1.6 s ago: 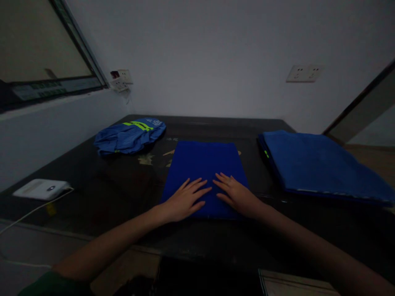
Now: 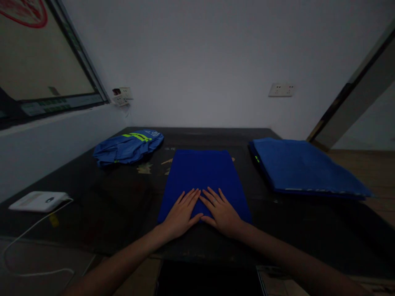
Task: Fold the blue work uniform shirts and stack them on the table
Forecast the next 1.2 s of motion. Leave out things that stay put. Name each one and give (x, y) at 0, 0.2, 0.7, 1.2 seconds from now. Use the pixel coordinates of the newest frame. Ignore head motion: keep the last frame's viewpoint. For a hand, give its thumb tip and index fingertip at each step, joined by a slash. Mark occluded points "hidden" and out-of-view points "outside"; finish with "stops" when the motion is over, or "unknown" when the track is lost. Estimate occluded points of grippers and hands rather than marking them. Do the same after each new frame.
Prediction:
folded dark blue shirt: (203, 181) (202, 185) (202, 186) (226, 175)
left hand: (201, 216)/(202, 193) (177, 193)/(173, 179) (176, 177)/(178, 176) (204, 162)/(199, 153)
right hand: (200, 220)/(198, 198) (226, 188)/(225, 176) (232, 172)/(224, 168) (254, 156)/(248, 144)

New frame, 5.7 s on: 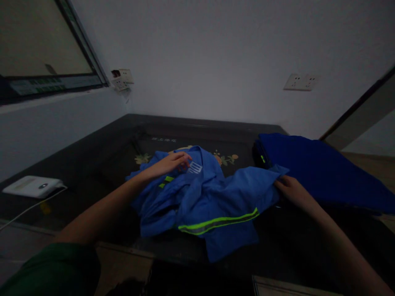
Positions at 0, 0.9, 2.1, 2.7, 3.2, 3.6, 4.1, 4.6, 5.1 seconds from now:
left hand: (191, 157)/(191, 162) (150, 190)/(157, 188) (170, 186)/(164, 194) (174, 203)/(179, 199) (177, 199)/(175, 204) (169, 184)/(172, 190) (170, 196)/(171, 188) (150, 186)/(158, 180) (167, 193)/(177, 186)
right hand: (268, 178)/(273, 186) (241, 188)/(239, 188) (243, 191)/(243, 189) (237, 196)/(242, 193) (245, 190)/(251, 199) (244, 191)/(239, 197) (242, 204)/(241, 196) (256, 206)/(259, 203) (241, 211)/(240, 207)

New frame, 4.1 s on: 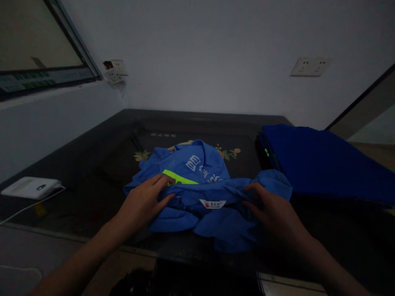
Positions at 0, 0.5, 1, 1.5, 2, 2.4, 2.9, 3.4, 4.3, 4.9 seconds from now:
light blue work shirt with neon stripes: (204, 193) (202, 198) (206, 196) (208, 200) (203, 198) (203, 196) (202, 195) (201, 195) hidden (201, 95)
left hand: (171, 195)/(172, 186) (147, 188)/(157, 180) (167, 192)/(177, 184) (160, 213)/(172, 193) (176, 214)/(187, 205) (163, 185)/(164, 186) (163, 194)/(175, 188) (165, 177)/(168, 179) unknown
right hand: (247, 201)/(246, 193) (265, 206)/(268, 203) (247, 210)/(246, 205) outside (267, 199)/(258, 196) (272, 212)/(259, 210) (252, 215)/(239, 213) (267, 191)/(265, 194) unknown

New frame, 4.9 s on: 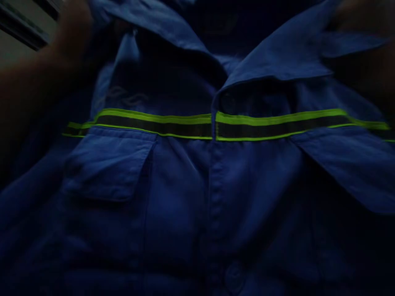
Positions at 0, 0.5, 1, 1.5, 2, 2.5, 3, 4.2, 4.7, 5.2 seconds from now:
light blue work shirt with neon stripes: (210, 181) (197, 270) outside outside outside (193, 293) (194, 292) (195, 285) stops
right hand: (282, 61)/(279, 85) (223, 204)/(220, 203) (218, 229)/(217, 219) (185, 207)/(185, 211) (180, 205)/(180, 213) (185, 205)/(183, 202) (188, 199)/(186, 199) (206, 204)/(204, 201) stops

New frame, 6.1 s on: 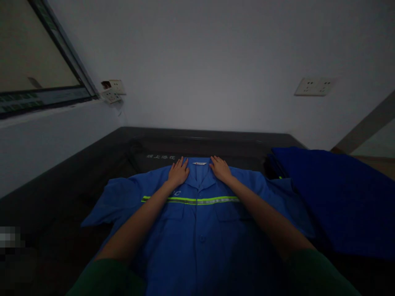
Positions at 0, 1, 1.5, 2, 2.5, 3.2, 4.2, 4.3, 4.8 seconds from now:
light blue work shirt with neon stripes: (197, 229) (197, 229) (197, 229) (197, 229) (195, 225) (190, 217) (193, 226) stops
left hand: (188, 169)/(188, 160) (188, 165)/(186, 158) (179, 169)/(179, 161) (180, 163)/(179, 156) (118, 171)/(114, 174) (109, 165)/(111, 163) (111, 185)/(114, 176) (110, 186)/(111, 177) (168, 174)/(172, 167)
right hand: (211, 165)/(211, 157) (208, 164)/(210, 157) (219, 169)/(220, 163) (219, 165)/(221, 158) (194, 159)/(193, 154) (189, 153)/(185, 151) (171, 171)/(173, 163) (179, 173)/(180, 165) (275, 180)/(283, 173)

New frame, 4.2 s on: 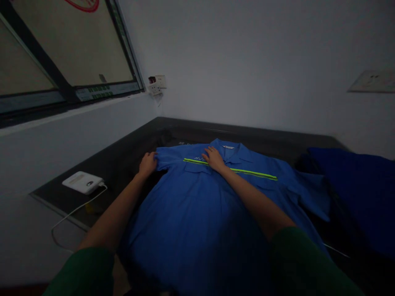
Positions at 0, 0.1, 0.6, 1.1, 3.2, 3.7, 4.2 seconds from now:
light blue work shirt with neon stripes: (216, 206) (218, 206) (218, 206) (223, 198) (219, 217) (220, 207) (224, 214)
left hand: (156, 159)/(158, 154) (156, 160)/(156, 153) (202, 156)/(205, 151) (261, 160)/(261, 154) (97, 268)/(107, 251) (129, 270)/(132, 267) outside
right hand: (203, 155)/(204, 149) (211, 157)/(211, 151) (307, 177)/(318, 173) (326, 170)/(324, 167) unknown

